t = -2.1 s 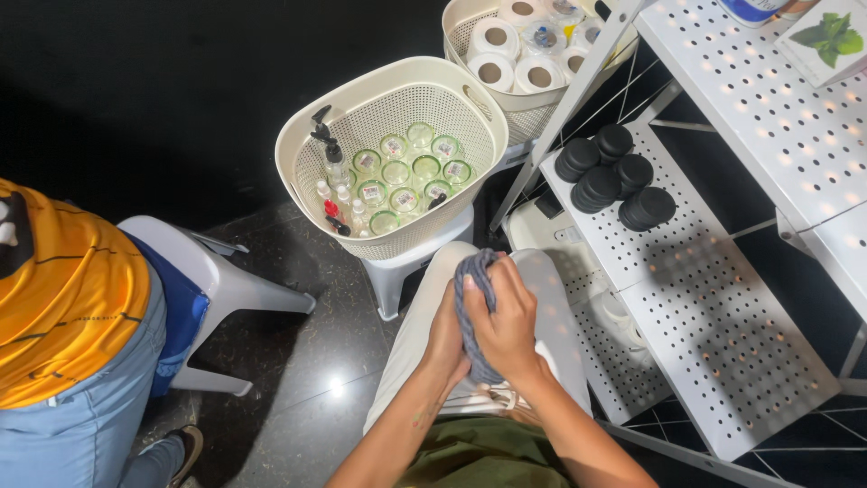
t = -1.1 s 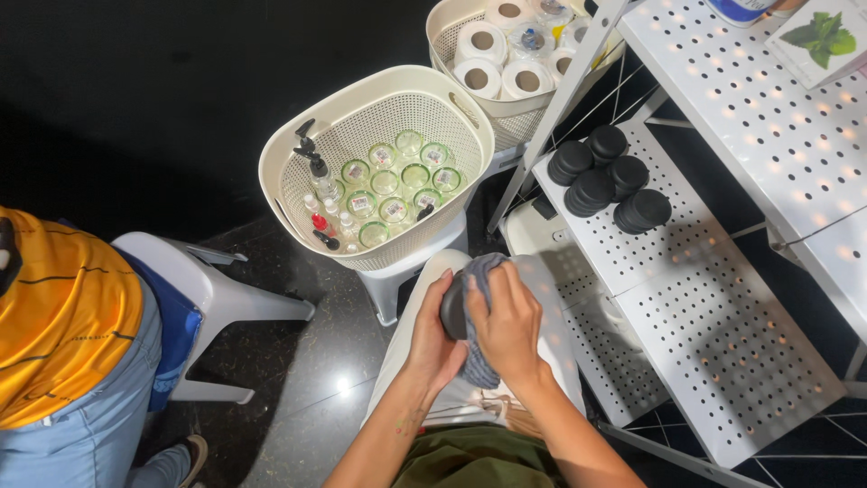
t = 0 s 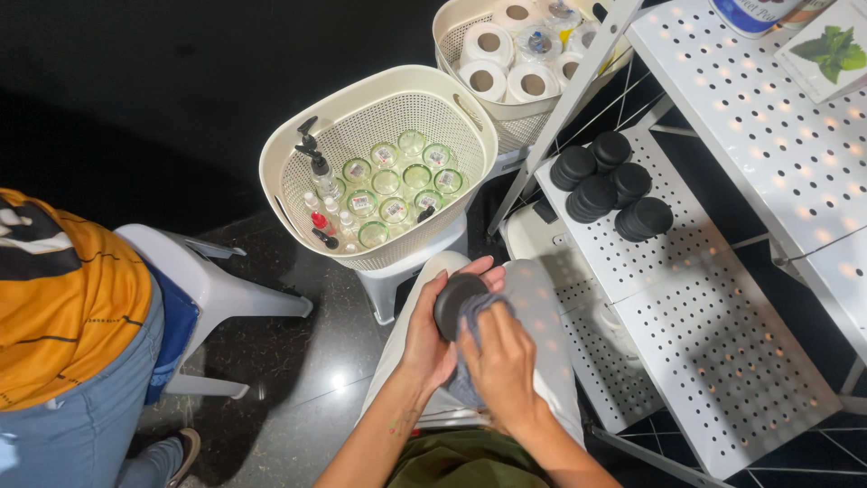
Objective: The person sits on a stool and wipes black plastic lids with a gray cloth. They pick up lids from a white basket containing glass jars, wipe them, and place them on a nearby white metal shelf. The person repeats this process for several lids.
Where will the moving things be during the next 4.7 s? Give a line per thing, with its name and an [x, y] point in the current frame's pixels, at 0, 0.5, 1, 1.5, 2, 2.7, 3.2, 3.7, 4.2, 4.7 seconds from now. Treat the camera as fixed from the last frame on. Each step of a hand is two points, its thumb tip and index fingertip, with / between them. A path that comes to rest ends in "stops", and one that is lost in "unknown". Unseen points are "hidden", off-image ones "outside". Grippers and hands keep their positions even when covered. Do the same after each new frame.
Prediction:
gray cloth: [474, 339] [487, 354] [473, 338] [478, 333] [499, 329] [500, 335] [506, 338] [515, 340] [520, 342] [514, 337]
round black lid: [461, 305] [472, 311] [454, 306] [465, 309] [476, 298] [493, 301] [506, 301] [517, 304] [522, 304] [510, 301]
left hand: [447, 281]/[490, 269] [463, 284]/[479, 271] [443, 278]/[497, 270] [456, 283]/[508, 276] [493, 307]/[494, 291] [494, 318]/[493, 303] [502, 319]/[508, 306] [517, 325]/[518, 301] [515, 326]/[522, 305] [508, 323]/[513, 298]
right hand: [464, 323]/[477, 333] [517, 311]/[506, 320] [473, 324]/[478, 323] [478, 324]/[486, 333] [529, 282]/[518, 278] [523, 287]/[505, 294] [523, 284]/[510, 296] [532, 286]/[518, 295] [537, 286]/[515, 290] [534, 284]/[499, 277]

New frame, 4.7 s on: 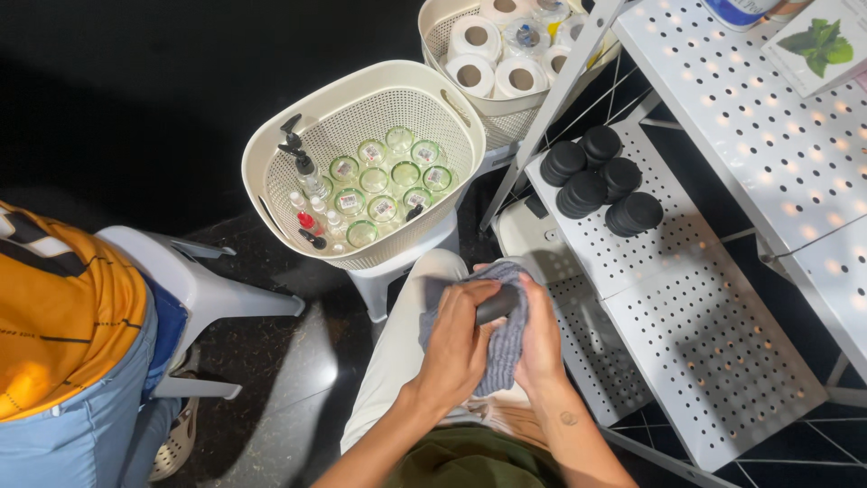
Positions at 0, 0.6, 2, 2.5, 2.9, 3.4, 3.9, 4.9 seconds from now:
round black lid: [494, 304] [496, 305] [485, 281] [486, 282] [479, 285] [480, 287] hidden hidden
left hand: [492, 325]/[497, 300] [502, 319]/[502, 296] [491, 296]/[489, 278] [493, 296]/[493, 278] [487, 299]/[491, 285] [483, 304]/[490, 286] [494, 303]/[500, 287] [496, 306]/[502, 291]
right hand: [520, 286]/[485, 278] [521, 278]/[488, 278] [500, 264]/[477, 270] [508, 264]/[488, 269] [492, 263]/[477, 265] [499, 270]/[483, 276] [510, 263]/[488, 268] [512, 280]/[502, 285]

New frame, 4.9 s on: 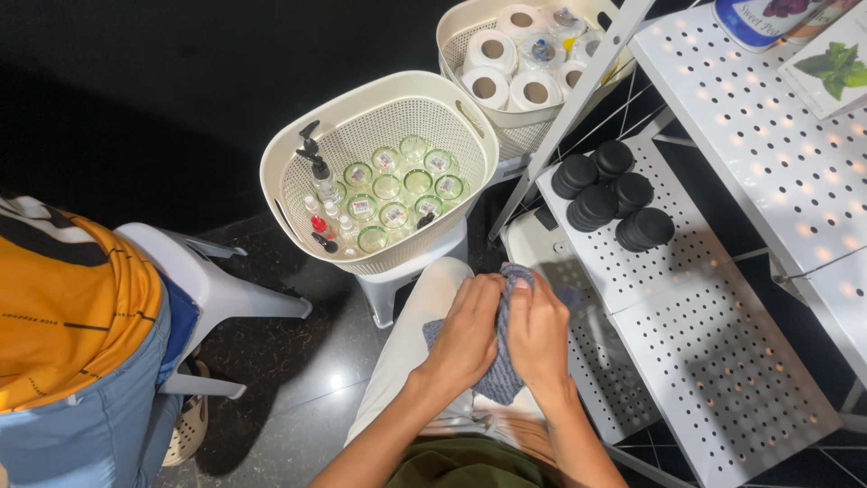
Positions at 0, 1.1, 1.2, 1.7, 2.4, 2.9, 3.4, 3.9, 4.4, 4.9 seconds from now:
gray cloth: [501, 350] [504, 347] [497, 347] [554, 295] [493, 345] [502, 309] [492, 316] [475, 324] [463, 335] [469, 330]
round black lid: hidden [496, 291] [493, 287] [469, 298] [468, 291] [465, 285] [474, 283] [471, 286] [465, 290] [466, 292]
left hand: [508, 312]/[515, 297] [504, 308]/[506, 284] [502, 295]/[495, 269] [453, 281]/[477, 260] [449, 274]/[465, 260] [445, 271]/[490, 264] [454, 267]/[497, 262] [447, 274]/[490, 268] [456, 276]/[480, 286] [443, 276]/[485, 266]
right hand: [525, 287]/[514, 292] [534, 280]/[516, 299] [542, 287]/[520, 286] [471, 292]/[482, 287] [510, 294]/[511, 290] [467, 316]/[473, 309] [460, 315]/[468, 310] [453, 310]/[461, 310] [470, 315]/[476, 314] [451, 320]/[460, 320]

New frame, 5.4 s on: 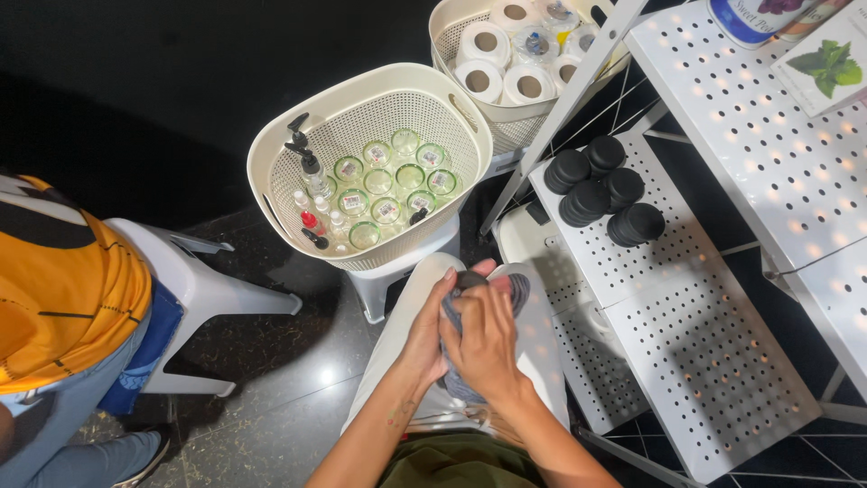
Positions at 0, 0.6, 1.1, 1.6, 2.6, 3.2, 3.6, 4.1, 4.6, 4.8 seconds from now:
gray cloth: [461, 332] [492, 366] stops
round black lid: [469, 287] [466, 290] [542, 268] [581, 176] [580, 160] stops
clear glass jar: [378, 183] [378, 183] [378, 183] [378, 183] [378, 183] [378, 183] [378, 183] [380, 173] [381, 162] [397, 159]
left hand: [453, 277]/[486, 269] [456, 270]/[464, 280] [537, 271]/[531, 256] [589, 202]/[570, 160] [578, 187]/[561, 143] [466, 185]/[471, 162] [373, 199]/[376, 181] [374, 202]/[373, 184] [378, 195]/[379, 160] [405, 187]/[396, 138]
right hand: [447, 314]/[459, 317] [498, 320]/[488, 279] [554, 286]/[559, 269] [590, 184]/[593, 180] [591, 176]/[599, 166] [485, 173]/[479, 159] [399, 198]/[387, 178] [390, 198]/[386, 180] [374, 188]/[393, 161] [394, 179]/[412, 155]

